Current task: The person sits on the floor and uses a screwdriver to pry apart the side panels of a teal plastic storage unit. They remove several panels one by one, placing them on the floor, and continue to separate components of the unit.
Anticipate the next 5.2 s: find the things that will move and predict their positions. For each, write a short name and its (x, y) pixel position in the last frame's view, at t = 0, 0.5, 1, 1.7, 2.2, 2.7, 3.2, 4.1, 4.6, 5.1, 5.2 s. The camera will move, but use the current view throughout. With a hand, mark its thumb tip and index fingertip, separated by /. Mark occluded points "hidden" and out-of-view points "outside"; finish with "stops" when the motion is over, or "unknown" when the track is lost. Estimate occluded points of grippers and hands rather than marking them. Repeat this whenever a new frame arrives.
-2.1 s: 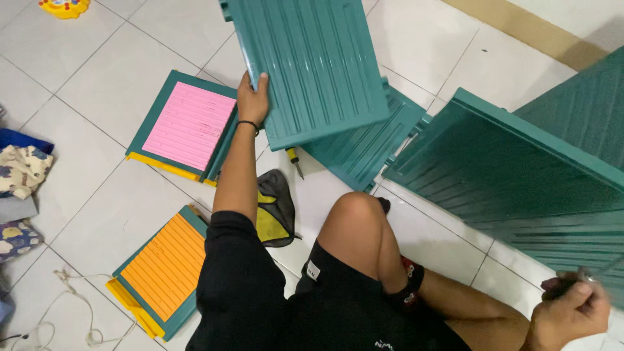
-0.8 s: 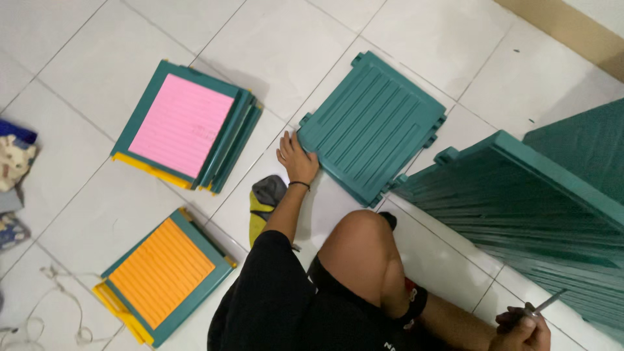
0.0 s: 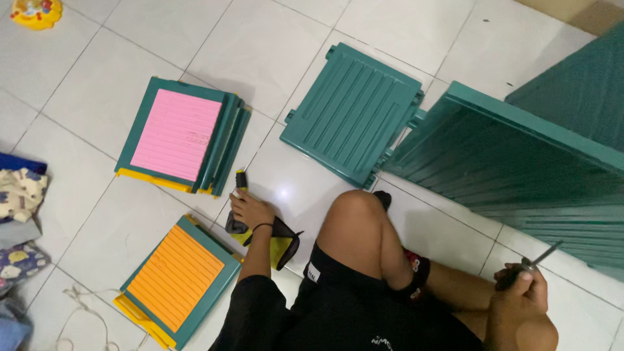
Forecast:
small teal ribbed panel: (352, 114) (351, 110) (323, 103) (344, 118) (417, 160) stops
small teal ribbed panel: hidden hidden (420, 132) (528, 213) stops
long teal ribbed side panel: (497, 156) (497, 156) (497, 156) (497, 156) (497, 156) (489, 176) (487, 175) (489, 175) (487, 169) stops
grey-handled screwdriver: (525, 266) (540, 267) (555, 280) (547, 274) (575, 271) (588, 270) (614, 278) (617, 257) outside (603, 272) (557, 264)
yellow and black screwdriver: (241, 183) (246, 196) stops
grey and yellow pouch: (265, 234) (300, 259) stops
left hand: (261, 201)/(237, 186) (365, 187)/(379, 157) (341, 174)/(344, 143) (378, 153)/(370, 119) outside (616, 217)/outside (607, 220)/(620, 187) (612, 222)/(615, 190) (603, 215)/(611, 184) (593, 207)/(600, 177) (595, 207)/(602, 177)
right hand: (526, 276)/(515, 270) (538, 272)/(541, 264) (549, 286)/(551, 279) (542, 283)/(542, 272) (565, 279)/(588, 264) (577, 274)/(603, 257) (595, 280)/outside (577, 275)/outside outside (588, 273)/(623, 255) (543, 269)/(572, 249)

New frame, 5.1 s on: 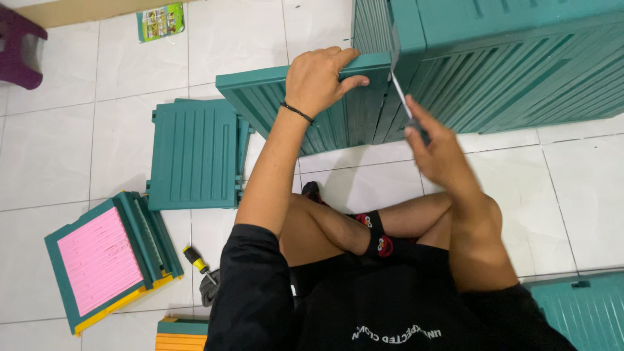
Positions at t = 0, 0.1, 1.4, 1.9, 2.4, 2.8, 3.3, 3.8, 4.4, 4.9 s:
grey-handled screwdriver: (412, 121) (400, 136) (405, 126) (382, 136) (390, 124) (398, 117) (377, 143) (380, 138) (390, 146) (385, 156)
left hand: (367, 83)/(354, 59) (369, 81)/(355, 58) (368, 92)/(342, 65) (366, 87)/(340, 61) (367, 88)/(343, 61) (366, 90)/(343, 62) (368, 86)/(342, 60) (368, 88)/(342, 62) (365, 94)/(345, 66) (361, 97)/(339, 72)
right hand: (407, 129)/(411, 99) (394, 147)/(400, 118) (401, 137)/(396, 111) (375, 143)/(383, 120) (386, 132)/(391, 118) (395, 128)/(391, 109) (372, 149)/(380, 136) (375, 148)/(384, 137) (392, 157)/(394, 148) (382, 166)/(383, 159)

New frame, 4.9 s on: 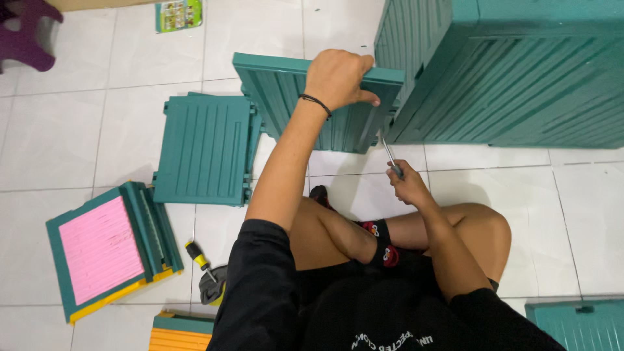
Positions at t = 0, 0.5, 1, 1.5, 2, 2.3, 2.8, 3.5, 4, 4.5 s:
long teal ribbed side panel: (317, 103) (302, 123) (290, 146) (318, 125) (302, 76) (206, 127) (188, 141) (249, 64) (259, 32) (254, 27)
left hand: (376, 102)/(357, 77) (356, 119)/(346, 99) (334, 159)/(329, 150) (336, 154)/(314, 120) (263, 172)/(261, 161) (189, 187)/(186, 178) (157, 186)/(158, 180) (233, 118)/(229, 115) (246, 64)/(242, 64) (246, 59)/(247, 78)
right hand: (389, 172)/(390, 166) (385, 174)/(392, 162) (381, 177)/(394, 155) (366, 152)/(365, 147) (339, 108)/(335, 104) (287, 147)/(286, 141) (346, 173)/(346, 170) (313, 146)/(312, 144) (321, 174)/(329, 144) (324, 174)/(332, 144)

